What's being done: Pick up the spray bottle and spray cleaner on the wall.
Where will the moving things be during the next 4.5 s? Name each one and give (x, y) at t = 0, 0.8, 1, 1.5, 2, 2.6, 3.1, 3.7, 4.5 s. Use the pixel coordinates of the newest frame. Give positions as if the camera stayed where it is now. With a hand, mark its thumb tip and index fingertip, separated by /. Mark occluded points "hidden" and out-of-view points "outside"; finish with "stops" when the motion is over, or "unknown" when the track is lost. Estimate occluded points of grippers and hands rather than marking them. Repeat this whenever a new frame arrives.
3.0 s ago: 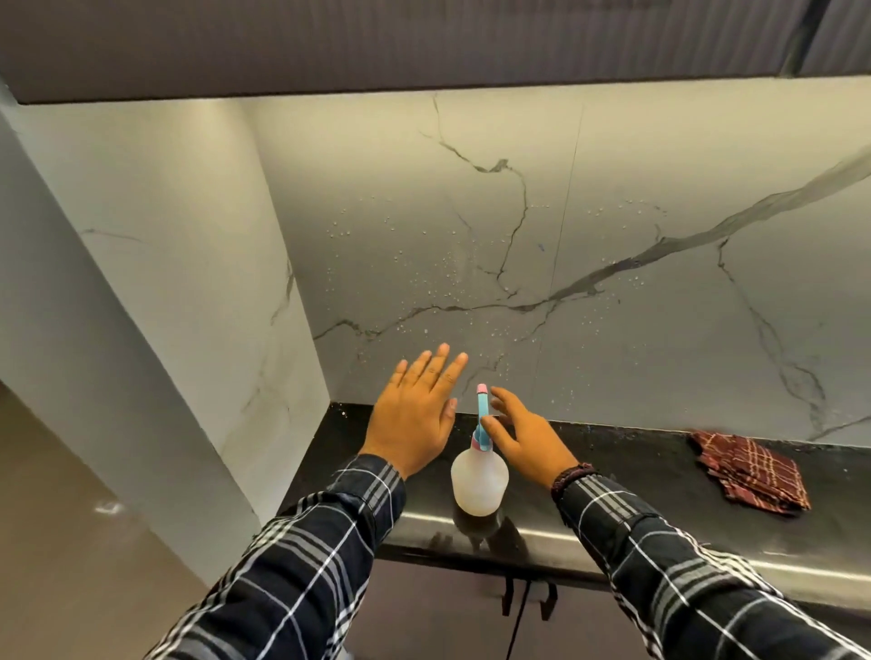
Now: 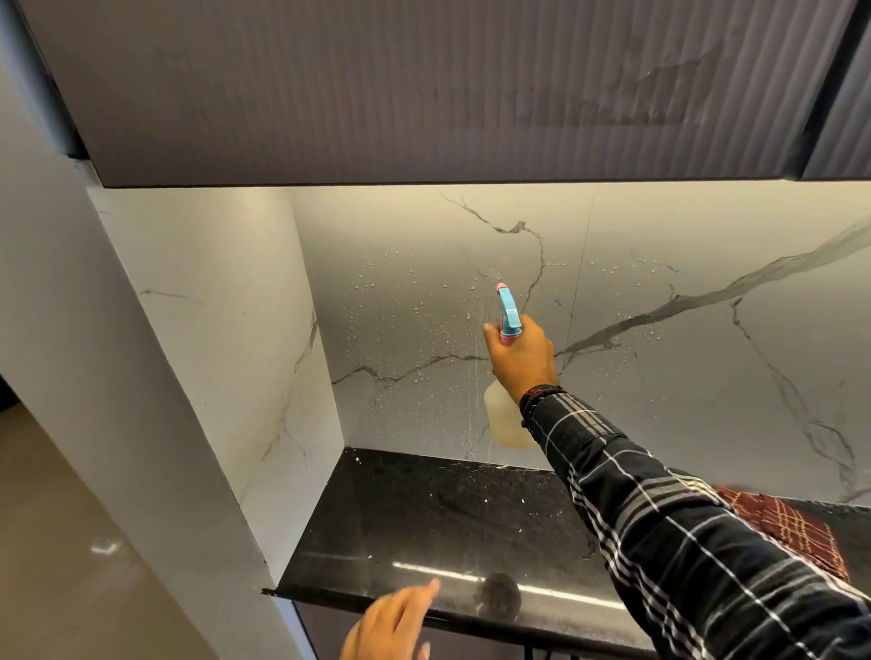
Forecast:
translucent spray bottle with blue and pink trigger: hidden (573, 417) (578, 422) (590, 434) (651, 434) (690, 398) (683, 391) (661, 393) (565, 372)

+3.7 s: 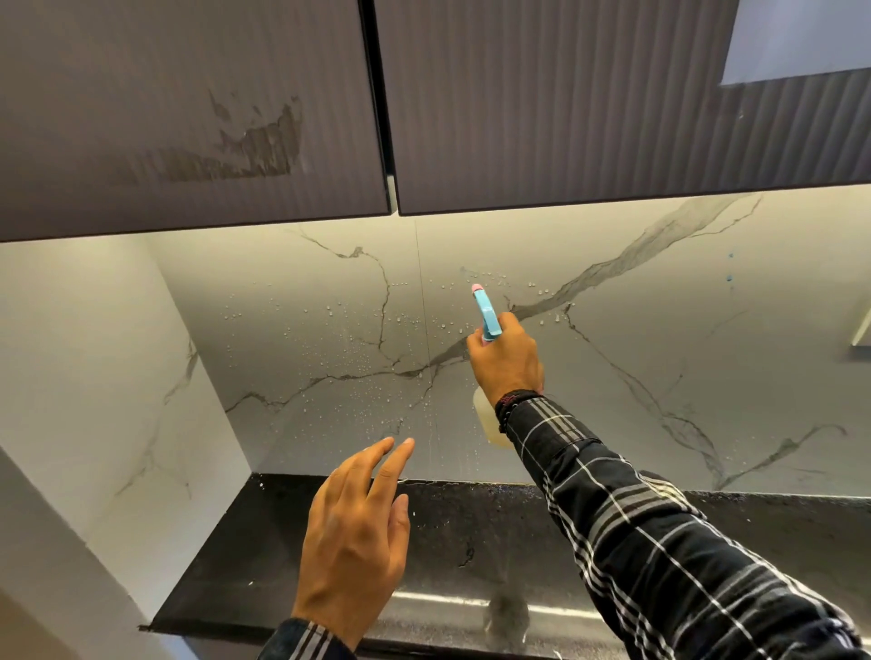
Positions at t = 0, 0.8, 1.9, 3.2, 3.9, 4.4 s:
translucent spray bottle with blue and pink trigger: (486, 400) (389, 387) (372, 432) (283, 398) (337, 391) (444, 406)
left hand: (403, 502)/(398, 444) (344, 509)/(341, 450) (265, 457)/(272, 406) (205, 514)/(225, 486) (254, 532)/(252, 496) (336, 540)/(342, 500)
right hand: (482, 329)/(489, 335) (376, 311)/(390, 319) (323, 394)/(338, 371) (231, 339)/(259, 336) (315, 321)/(328, 328) (424, 328)/(439, 339)

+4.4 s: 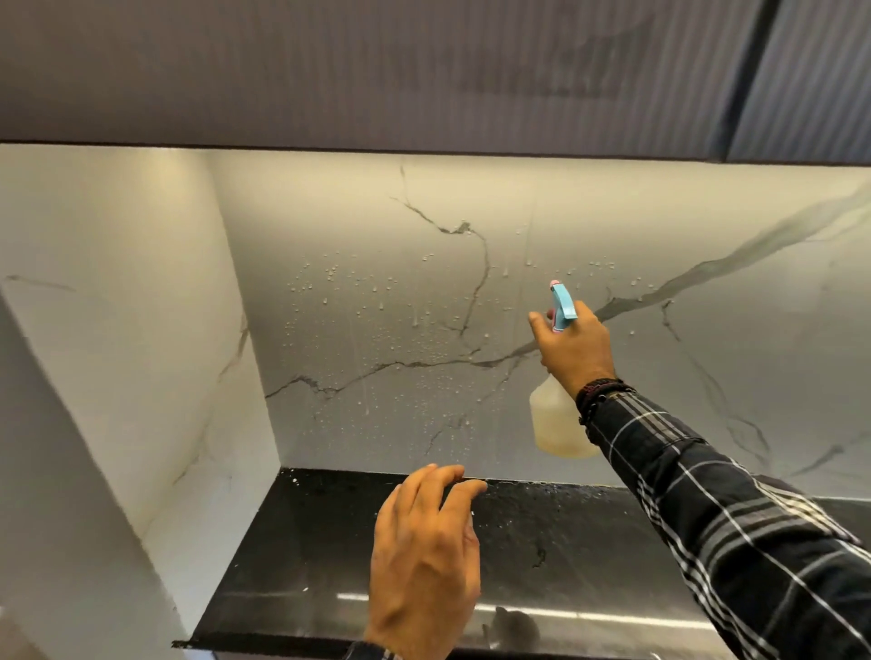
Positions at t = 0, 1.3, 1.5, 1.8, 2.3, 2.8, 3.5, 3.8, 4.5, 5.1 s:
translucent spray bottle with blue and pink trigger: (555, 396) (797, 367) (816, 392) (827, 407) (822, 500) (845, 467) (864, 558) outside outside outside
left hand: (469, 536)/(481, 492) (742, 525)/(731, 494) (772, 525)/(757, 494) (799, 532)/(786, 502) (813, 552)/(800, 524) (815, 554)/(803, 526) (817, 566)/(809, 544) (840, 562)/(832, 538) outside outside
right hand: (537, 313)/(550, 326) (823, 287)/(828, 295) (830, 315)/(835, 322) (835, 330)/(841, 338) (801, 422)/(809, 430) (844, 395)/(857, 403) (842, 482)/(845, 486) outside outside outside

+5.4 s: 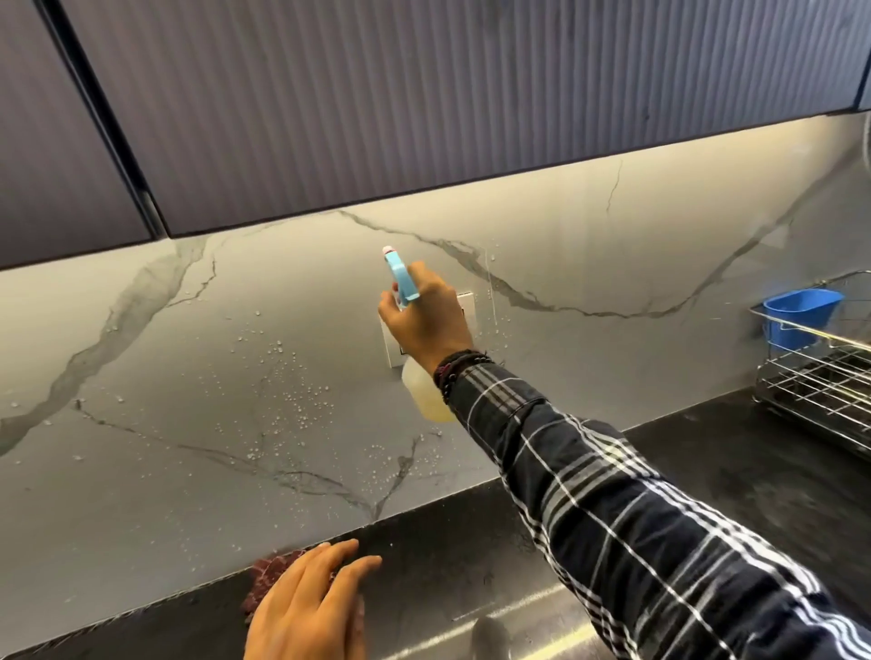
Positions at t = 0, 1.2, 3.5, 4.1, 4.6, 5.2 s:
translucent spray bottle with blue and pink trigger: (421, 376) (353, 386) (94, 486) outside outside outside
left hand: (354, 593)/(375, 574) (345, 598)/(363, 573) outside outside outside outside
right hand: (395, 293)/(403, 292) (313, 307)/(320, 299) (46, 455)/(59, 459) outside outside outside

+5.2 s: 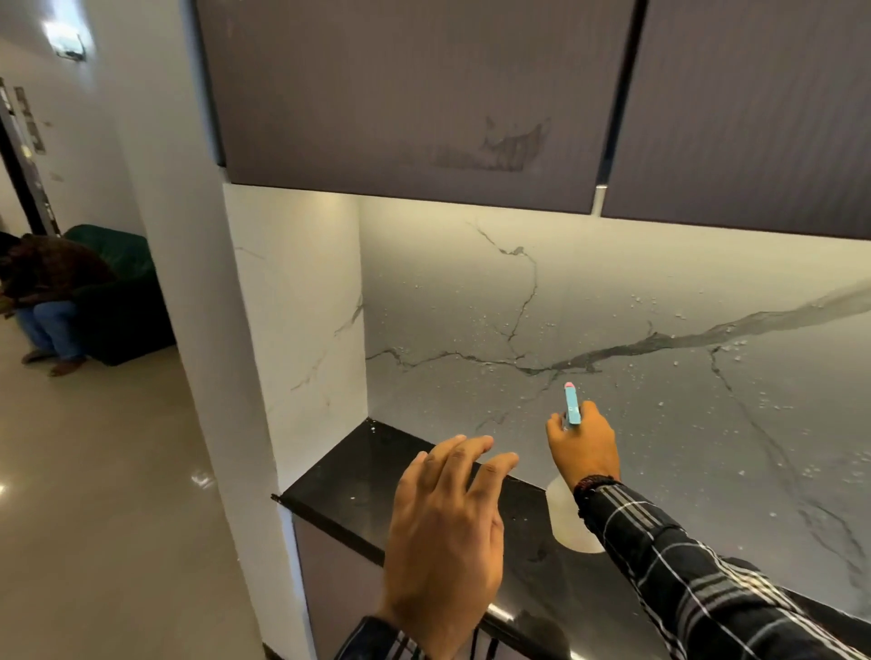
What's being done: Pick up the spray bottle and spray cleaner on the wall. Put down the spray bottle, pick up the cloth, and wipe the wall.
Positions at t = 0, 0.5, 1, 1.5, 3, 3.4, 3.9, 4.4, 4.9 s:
translucent spray bottle with blue and pink trigger: (566, 497) (704, 564) (801, 625) outside (655, 611) stops
maroon plaid cloth: (758, 610) (758, 610) (758, 610) (758, 610) (758, 610) (758, 610) (750, 598) (764, 563) (562, 331)
left hand: (497, 504)/(508, 462) (602, 522)/(617, 476) (628, 535)/(651, 491) (630, 529)/(653, 490) (647, 590)/(657, 545) (649, 577)/(641, 533) (661, 612)/(643, 559) (549, 571)/(545, 524) (440, 482)/(452, 437)
right hand: (562, 419)/(569, 427) (721, 481)/(730, 493) (828, 536)/(849, 537) outside (645, 622)/(657, 579) outside/(660, 594) (730, 610)/(747, 571) (782, 565)/(799, 565) (559, 315)/(575, 276)

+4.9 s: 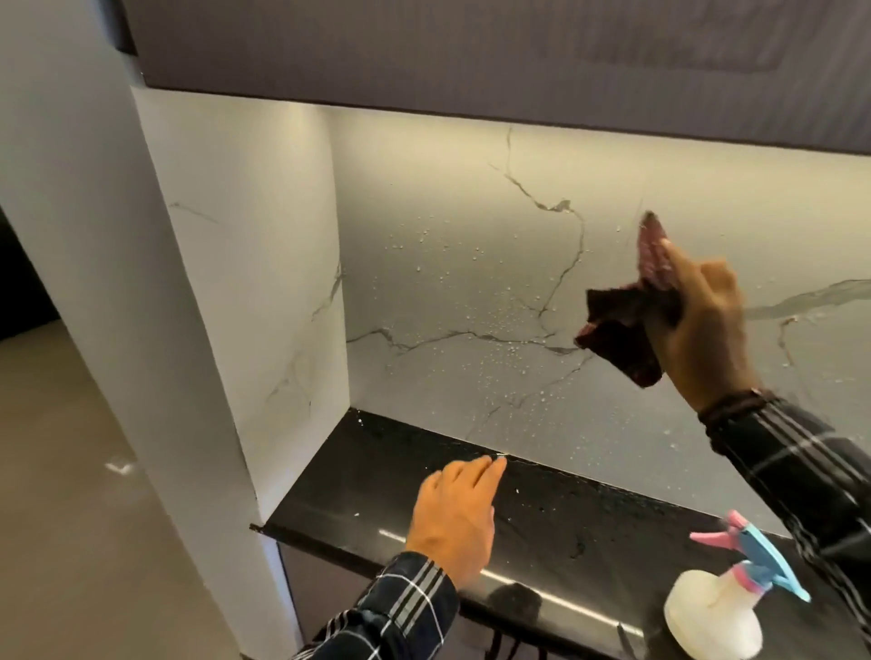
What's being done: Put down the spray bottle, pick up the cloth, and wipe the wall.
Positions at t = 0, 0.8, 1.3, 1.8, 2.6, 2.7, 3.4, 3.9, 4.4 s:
maroon plaid cloth: (636, 310) (478, 233) (400, 159) (384, 310) (404, 265) (425, 264) (432, 227) (511, 168) (527, 236)
left hand: (489, 502)/(497, 446) (352, 272)/(364, 217) (336, 198)/(350, 155) (332, 223)/(357, 184) (336, 241)/(356, 204) (335, 241)/(356, 204) (339, 244)/(363, 210) (339, 253)/(360, 211) (365, 282)/(388, 236)
right hand: (641, 293)/(666, 242) (455, 257)/(443, 226) (376, 194)/(359, 163) (389, 350)/(362, 343) (402, 291)/(378, 272) (413, 296)/(387, 276) (441, 238)/(417, 226) (488, 217)/(467, 193) (495, 279)/(479, 254)

